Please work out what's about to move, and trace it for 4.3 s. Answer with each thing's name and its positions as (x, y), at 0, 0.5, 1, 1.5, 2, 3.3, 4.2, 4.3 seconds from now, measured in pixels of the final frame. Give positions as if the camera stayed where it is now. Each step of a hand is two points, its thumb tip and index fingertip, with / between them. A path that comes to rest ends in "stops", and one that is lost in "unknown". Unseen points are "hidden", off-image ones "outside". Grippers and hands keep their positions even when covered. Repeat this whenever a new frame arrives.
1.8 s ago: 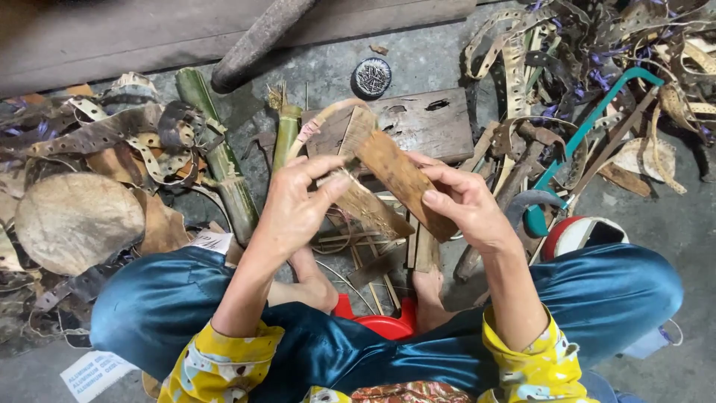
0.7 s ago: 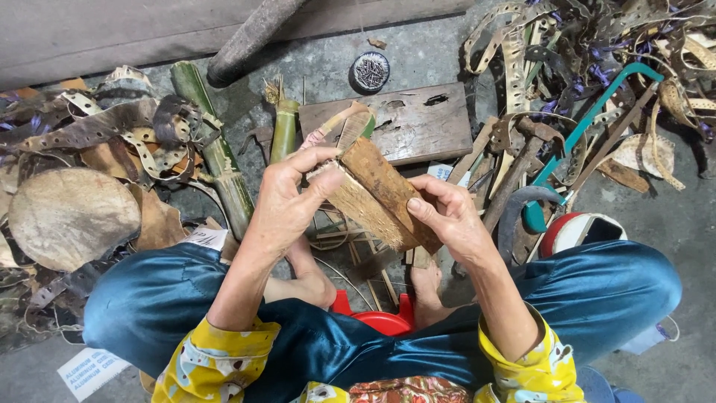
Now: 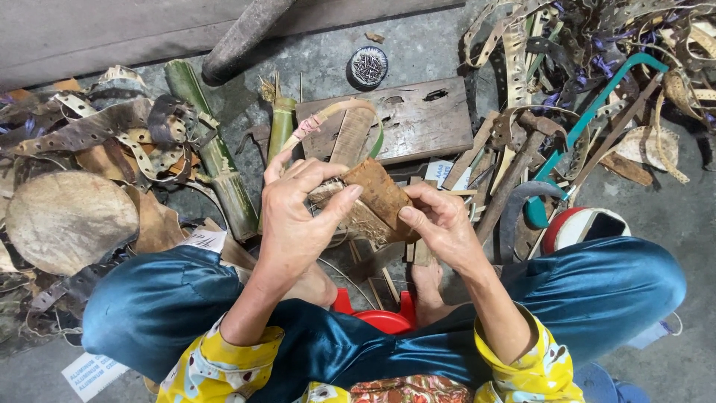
bamboo hoop with pink binding: (329, 143) (337, 156) (347, 160) (342, 168) (355, 171) hidden (396, 186) (398, 178)
light tan wooden slat: (360, 219) (357, 225) (372, 241) (364, 242) (354, 274) (387, 287) (369, 292) (369, 256)
dark brown wooden slat: (383, 199) (384, 207) (394, 220) (388, 222) (387, 252) (417, 280) (407, 274) (396, 263)
thin dark wire: hidden hidden (413, 192) (489, 195) hidden hidden (389, 215) (390, 206)
left hand: (359, 190)/(347, 175) (376, 204)/(363, 193) (375, 208)/(365, 201) (368, 204)/(365, 200) (372, 219)/(377, 221) (415, 251)/(408, 236) (418, 232)/(384, 188) (412, 222)/(351, 191)
right hand: (394, 209)/(387, 198) (389, 217)/(381, 208) (461, 176)/(432, 178) (463, 180)/(440, 196) (366, 205)/(376, 210) (388, 205)/(399, 226) (418, 221)/(425, 232) (420, 213)/(422, 222)

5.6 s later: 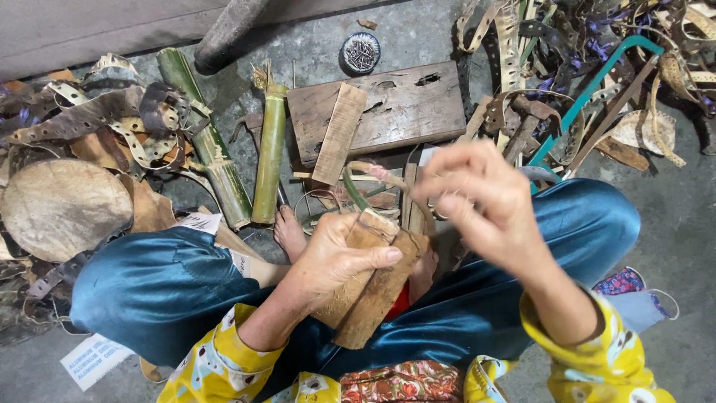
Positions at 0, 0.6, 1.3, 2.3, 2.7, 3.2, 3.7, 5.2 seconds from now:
bamboo hoop with pink binding: (383, 193) (380, 194) (375, 199) (362, 194) (357, 206) (354, 203) (337, 183) (314, 192)
light tan wooden slat: (349, 280) (341, 297) (364, 262) (380, 258) (381, 272) (371, 259) (322, 256) (301, 254)
dark brown wooden slat: (380, 291) (383, 306) (395, 301) (415, 250) (416, 258) (407, 264) (359, 268) (347, 271)
thin dark wire: (409, 229) (457, 169) (403, 246) (398, 239) (398, 246) hidden hidden hidden
left hand: (397, 257)/(396, 234) (407, 271)/(372, 265) (412, 276)/(404, 254) (392, 254)/(388, 239) (388, 260)/(389, 245) (393, 273)/(389, 258) (355, 238)/(349, 224) (335, 260)/(325, 260)
right hand: (435, 199)/(413, 194) (392, 242)/(400, 224) (383, 208)/(397, 213) (367, 219)/(412, 222) (370, 238)/(404, 236) (390, 235)/(375, 222) unknown

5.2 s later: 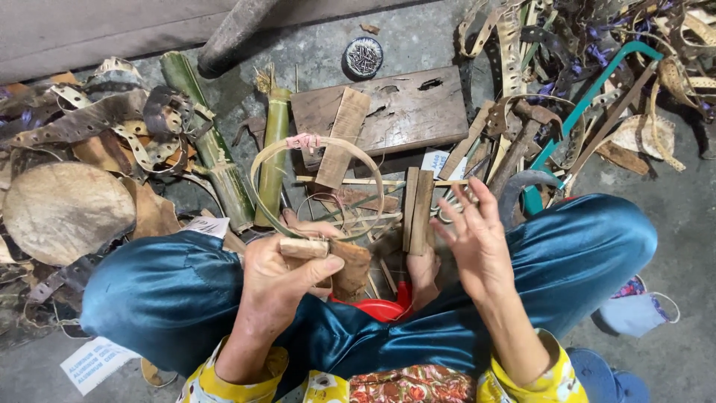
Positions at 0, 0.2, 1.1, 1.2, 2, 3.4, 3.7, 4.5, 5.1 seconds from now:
bamboo hoop with pink binding: (317, 189) (302, 178) (307, 189) (315, 192) (331, 191) (352, 191) (350, 189) (344, 200) (312, 223)
light tan wooden slat: (304, 251) (301, 247) (302, 242) (309, 245) (322, 247) (335, 251) (341, 264) (314, 252) (260, 279)
dark brown wooden slat: (350, 268) (347, 258) (326, 262) (333, 261) (350, 262) (374, 275) (375, 271) (359, 280) (332, 322)
thin dark wire: hidden hidden hidden hidden hidden (352, 213) (353, 212) (398, 223) (447, 207)
left hand: (338, 257)/(328, 257) (331, 243)/(326, 219) (332, 251)/(325, 238) (335, 256)/(334, 242) (349, 256)/(350, 244) (363, 246)/(355, 216) (362, 248)/(356, 217) (347, 269)/(340, 236) (294, 296)/(290, 276)
right hand: (469, 209)/(468, 184) (417, 306)/(397, 232) unknown

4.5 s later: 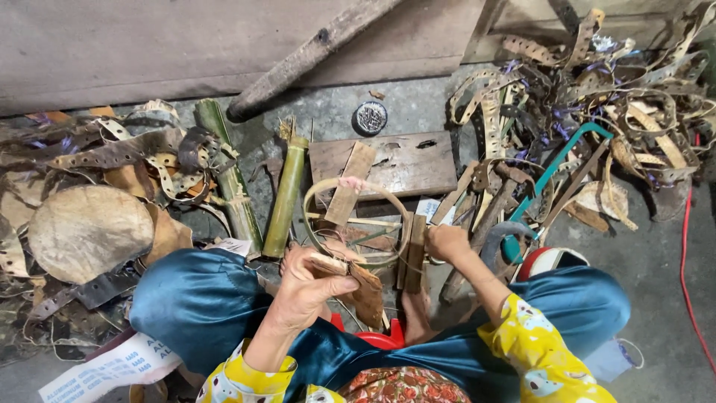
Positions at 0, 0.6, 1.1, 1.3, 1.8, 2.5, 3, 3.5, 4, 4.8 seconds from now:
bamboo hoop with pink binding: (357, 222) (336, 234) (401, 237) (403, 240) (422, 247) (358, 251) (410, 274) (437, 279) (320, 200) (415, 247)
light tan wooden slat: (327, 266) (287, 281) (355, 278) (359, 278) (385, 279) (298, 298) (348, 318) (383, 314) (313, 258) (366, 324)
dark brown wooden slat: (367, 294) (347, 324) (404, 318) (407, 320) (426, 323) (358, 341) (399, 359) (416, 349) (350, 278) (397, 309)
thin dark wire: (392, 257) (441, 241) (516, 216) (468, 240) (428, 239) (389, 238) (427, 256) (480, 282) (409, 236) (470, 245)
left hand: (356, 284)/(351, 254) (315, 298)/(313, 281) (385, 300)/(389, 285) (390, 297)/(396, 286) (413, 307)/(415, 287) (292, 294)/(335, 306) (371, 344)/(385, 325) (402, 342)/(417, 323) (346, 246)/(332, 245) (426, 270)/(414, 277)
right hand: (429, 249)/(434, 244) (558, 206)/(569, 218) (483, 224)/(468, 186) (435, 256)/(414, 209) (406, 230)/(405, 245) (445, 203)/(435, 219) (449, 254)/(407, 229) (401, 275)/(413, 291) (462, 233)/(467, 248) (433, 183)/(458, 206)

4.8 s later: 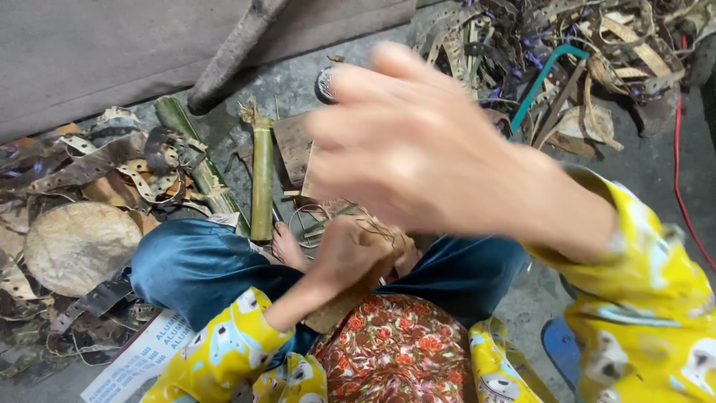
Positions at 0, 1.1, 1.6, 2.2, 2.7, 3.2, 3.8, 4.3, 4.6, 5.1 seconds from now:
bamboo hoop with pink binding: (375, 224) (402, 249) (389, 254) (301, 191) (359, 209) (329, 185) (352, 202) (360, 188) (362, 191) (378, 193)
light tan wooden slat: (333, 309) (359, 311) (347, 317) (271, 238) (316, 283) (330, 248) (361, 256) (358, 244) (348, 246) (346, 252)
dark brown wooden slat: (364, 289) (425, 296) (383, 291) (322, 283) (345, 302) (356, 256) (404, 259) (395, 253) (386, 259) (381, 256)
thin dark wire: (376, 228) hidden hidden hidden hidden (366, 233) (382, 224) (374, 208) (369, 211) (370, 223)
left hand: (389, 245)/(376, 254) (421, 311)/(400, 272) (411, 321)/(406, 310) (300, 248)/(275, 223) (347, 254)/(333, 223) (358, 240)/(340, 218) (383, 239)/(333, 205) (389, 238)/(325, 180) (388, 244)/(333, 180) (382, 248)/(340, 194)
right hand: (318, 169)/(364, 186) (325, 186)/(334, 181) (346, 230)/(344, 224) (388, 186)/(379, 185) (343, 233)/(340, 237) (384, 247)/(386, 226) (398, 228)/(392, 211) (407, 200)/(395, 193) (406, 189)/(380, 204) (421, 184)/(429, 211)

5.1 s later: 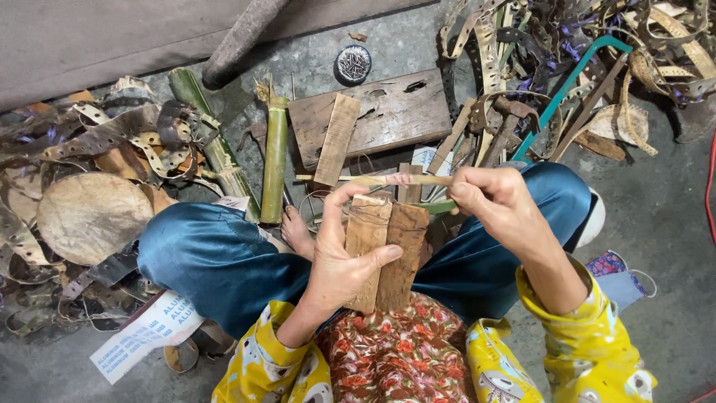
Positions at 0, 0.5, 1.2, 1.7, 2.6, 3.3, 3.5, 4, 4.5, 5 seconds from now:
bamboo hoop with pink binding: (403, 190) (409, 195) (386, 177) (379, 185) (370, 142) (364, 174) (364, 175) (371, 181) (351, 170) (356, 170)
light tan wooden slat: (365, 251) (379, 257) (354, 253) (351, 268) (374, 238) (365, 244) (367, 247) (370, 253) (364, 249) (370, 249)
dark brown wooden slat: (402, 257) (415, 264) (387, 254) (387, 261) (389, 212) (387, 226) stops
thin dark wire: (392, 221) (390, 228) (376, 212) (389, 221) hidden hidden hidden hidden hidden hidden
left hand: (403, 249)/(363, 188) (417, 256)/(379, 200) (381, 239)/(350, 177) (385, 228)/(398, 217) (369, 188)/(374, 172) (365, 219)/(374, 203) (362, 217)/(365, 196) (369, 220)/(373, 187) (363, 202)/(370, 192) (373, 220)/(371, 186)
right hand: (450, 184)/(455, 212) (424, 236)/(424, 217) (400, 213)/(402, 213) (404, 197)/(410, 207) (415, 221)/(405, 217) (388, 253)/(408, 236) (385, 260)/(408, 239) (387, 266)/(412, 242) (381, 264)/(406, 238) (382, 259)/(403, 236)

